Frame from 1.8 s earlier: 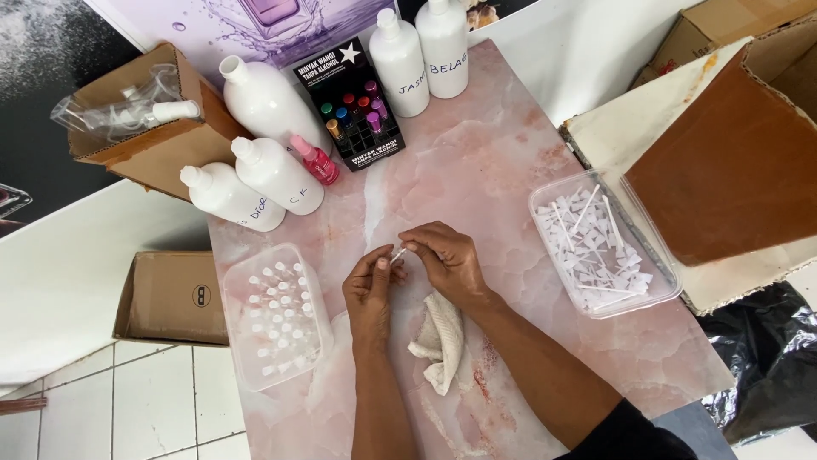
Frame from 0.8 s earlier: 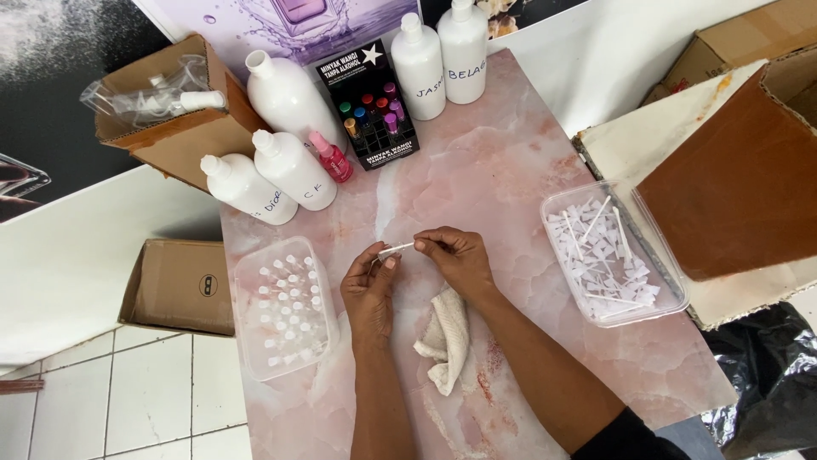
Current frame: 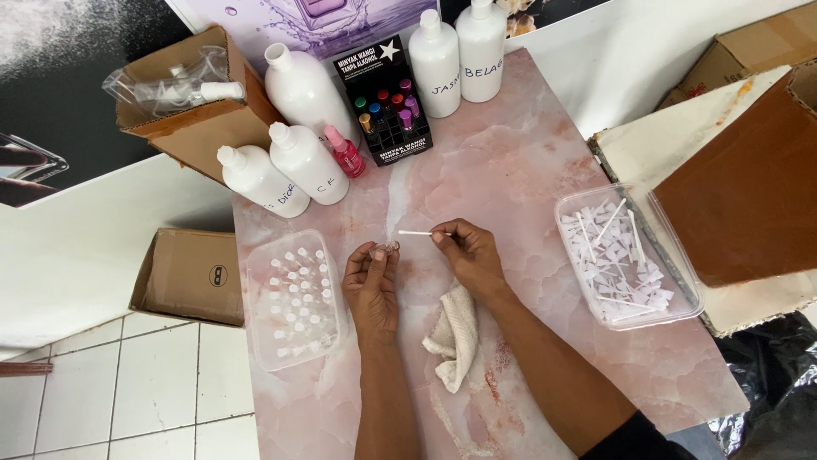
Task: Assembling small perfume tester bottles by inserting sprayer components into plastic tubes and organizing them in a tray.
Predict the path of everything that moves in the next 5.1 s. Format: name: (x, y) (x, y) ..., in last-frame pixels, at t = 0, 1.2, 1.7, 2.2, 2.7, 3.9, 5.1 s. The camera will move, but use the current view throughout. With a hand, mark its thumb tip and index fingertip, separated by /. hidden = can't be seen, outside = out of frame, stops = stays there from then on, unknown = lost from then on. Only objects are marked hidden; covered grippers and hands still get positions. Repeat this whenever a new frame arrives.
thin white plastic stick: (416, 233) (430, 235) (436, 232) stops
small clear vial: (387, 249) (401, 255) (414, 260) (416, 263) hidden hidden hidden
left hand: (382, 251)/(373, 244) (414, 257)/(403, 241) (425, 264)/(415, 250) (431, 274)/(405, 244) (405, 297)/(392, 279) (598, 265)/(597, 254) (444, 254)/(428, 233)
right hand: (436, 235)/(430, 236) (442, 235)/(436, 234) (450, 236)/(447, 235) (450, 241)/(453, 232) (480, 265)/(476, 257) (613, 269)/(598, 261) (443, 248)/(441, 238)

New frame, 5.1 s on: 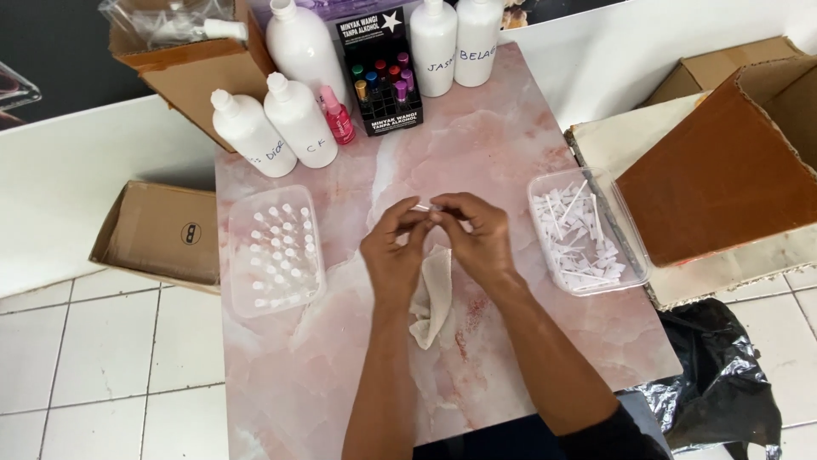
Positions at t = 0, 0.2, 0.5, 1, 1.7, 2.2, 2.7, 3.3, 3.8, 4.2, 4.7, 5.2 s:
small clear vial: hidden hidden (406, 222) (395, 225) (396, 222) (396, 222) (398, 221) (396, 221) (360, 240) (328, 256) (284, 278) hidden
small white sprayer cap: (424, 207) (416, 197) (409, 200) hidden hidden hidden hidden hidden hidden hidden (284, 272) hidden
left hand: (431, 220)/(418, 197) (388, 217)/(382, 204) (418, 225)/(387, 196) (408, 227)/(395, 216) (408, 226)/(398, 218) (406, 229)/(399, 219) (407, 231)/(398, 215) (405, 229)/(395, 220) (408, 235)/(400, 219) (301, 253)/(306, 229) (273, 277)/(281, 261) (281, 278)/(289, 262)
right hand: (432, 212)/(430, 201) (421, 196)/(415, 188) (409, 200)/(404, 191) (398, 211)/(388, 209) (403, 216)/(397, 216) (403, 218)/(400, 218) (403, 221)/(399, 220) (403, 219)/(397, 220) (407, 224)/(402, 221) (350, 235)/(353, 227) (299, 275)/(289, 277) (306, 281)/(304, 285)

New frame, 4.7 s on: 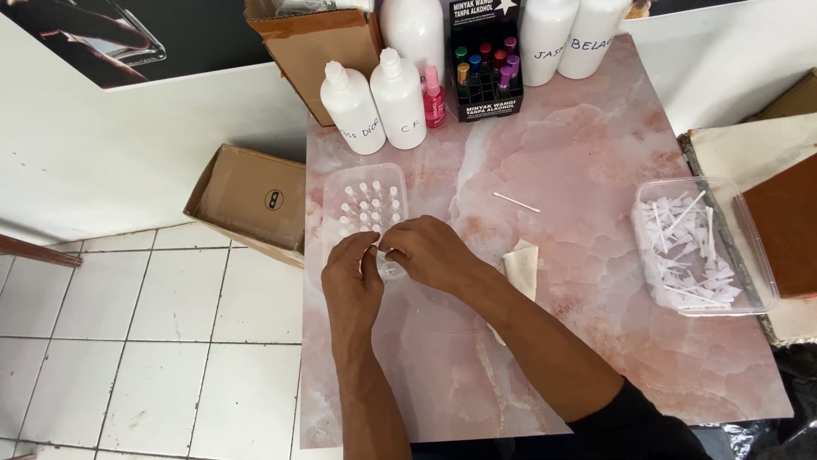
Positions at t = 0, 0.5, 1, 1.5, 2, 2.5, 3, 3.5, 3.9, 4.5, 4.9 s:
small clear vial: hidden hidden hidden hidden hidden hidden hidden hidden outside (563, 165) (480, 200)
left hand: (369, 252)/(380, 237) (374, 254)/(384, 240) (395, 242)/(398, 230) (621, 270)/(624, 262) outside outside outside outside outside (583, 169)/(572, 143) (487, 211)/(480, 188)
right hand: (394, 253)/(385, 254) (394, 260)/(392, 264) (412, 256)/(410, 260) (664, 277)/(663, 267) outside outside outside outside outside (682, 330)/(682, 340) (525, 242)/(538, 241)

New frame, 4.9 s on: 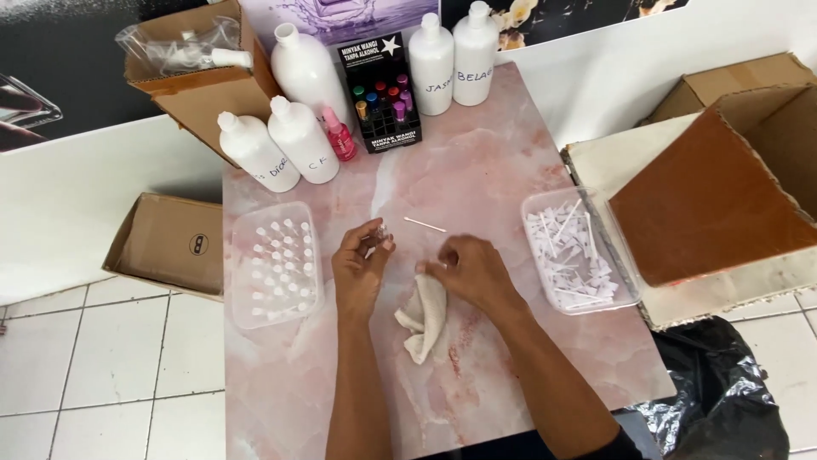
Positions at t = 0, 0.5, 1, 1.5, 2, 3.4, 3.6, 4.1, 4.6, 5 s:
small clear vial: (382, 233) (374, 240) (382, 240) (384, 238) (385, 251) (382, 232) (381, 229) (389, 241) hidden hidden
cream cloth: (425, 316) (411, 283) (414, 254) (413, 255) (409, 256) (397, 260) (394, 266) (401, 272) (405, 294) (413, 306)
left hand: (390, 242)/(380, 222) (383, 247)/(379, 231) (380, 249)/(387, 231) (393, 241)/(385, 229) (385, 255)/(381, 243) (386, 234)/(374, 235) (383, 229)/(378, 223) (389, 246)/(387, 238) (400, 282)/(395, 264) (402, 293)/(391, 280)
right hand: (426, 269)/(440, 266) (419, 257)/(413, 259) (417, 237)/(415, 230) (430, 219)/(412, 228) (421, 224)/(411, 214) (395, 242)/(394, 236) (393, 248)/(391, 236) (400, 253)/(397, 236) (409, 278)/(411, 256) (417, 295)/(407, 279)

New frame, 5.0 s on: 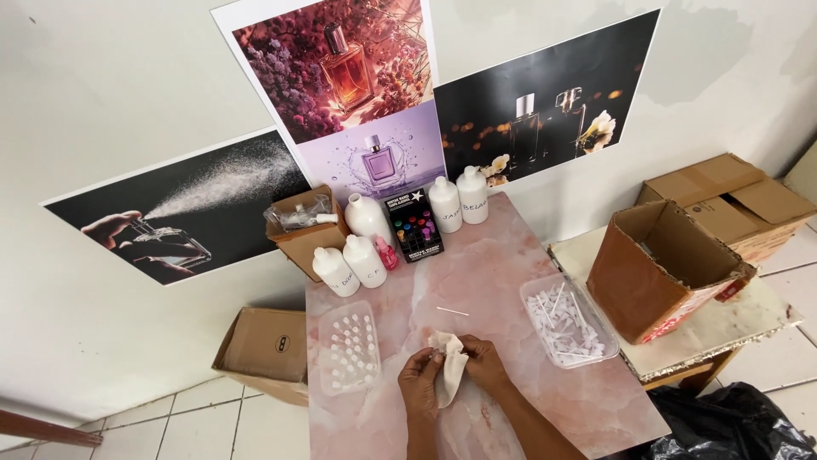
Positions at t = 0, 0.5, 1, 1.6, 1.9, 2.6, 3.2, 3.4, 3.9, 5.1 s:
cream cloth: (449, 365) (446, 375) (448, 376) (452, 372) (469, 373) (433, 348) (435, 359) (443, 360) (441, 359) (455, 365)
left hand: (441, 355)/(432, 347) (448, 368)/(442, 353) (449, 369)/(440, 355) (441, 362)/(438, 354) (432, 358)/(432, 351) (427, 346)/(419, 333) (449, 361)/(440, 345) (448, 355)/(443, 342) (442, 352)/(445, 346) (452, 356)/(451, 350)
right hand: (452, 357)/(443, 345) (452, 362)/(447, 353) (453, 362)/(446, 351) (463, 361)/(453, 349) (472, 351)/(472, 348) (436, 331)/(430, 331) (441, 348)/(439, 335) (449, 343)/(446, 341) (451, 347)/(449, 346) (457, 344)/(453, 345)

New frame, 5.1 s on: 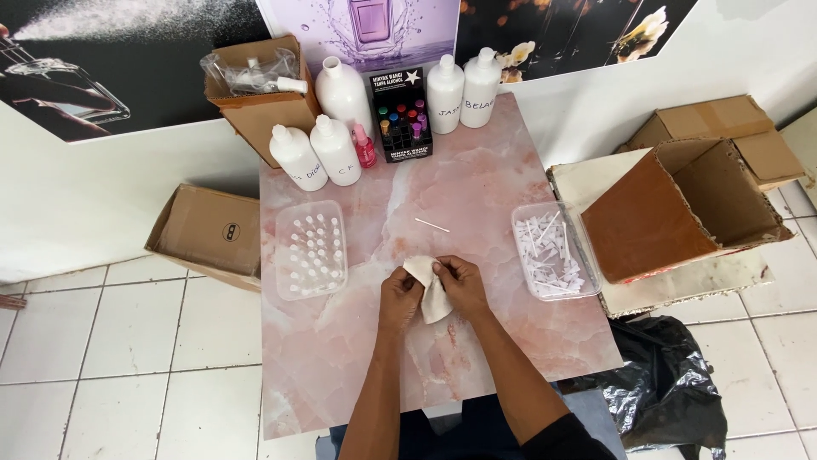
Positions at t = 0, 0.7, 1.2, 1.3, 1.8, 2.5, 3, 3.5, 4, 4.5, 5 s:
cream cloth: (429, 285) (420, 279) (417, 279) (417, 280) (416, 280) (416, 284) (414, 291) (419, 292) (418, 282) stops
right hand: (434, 264)/(429, 263) (430, 272)/(421, 262) (426, 280)/(420, 260) (427, 278)/(421, 260) (426, 280)/(419, 267) (432, 276)/(418, 263) (422, 283)/(420, 273) (432, 271)/(423, 266) (426, 274)/(423, 261) (433, 272)/(425, 259) (435, 271)/(424, 275)

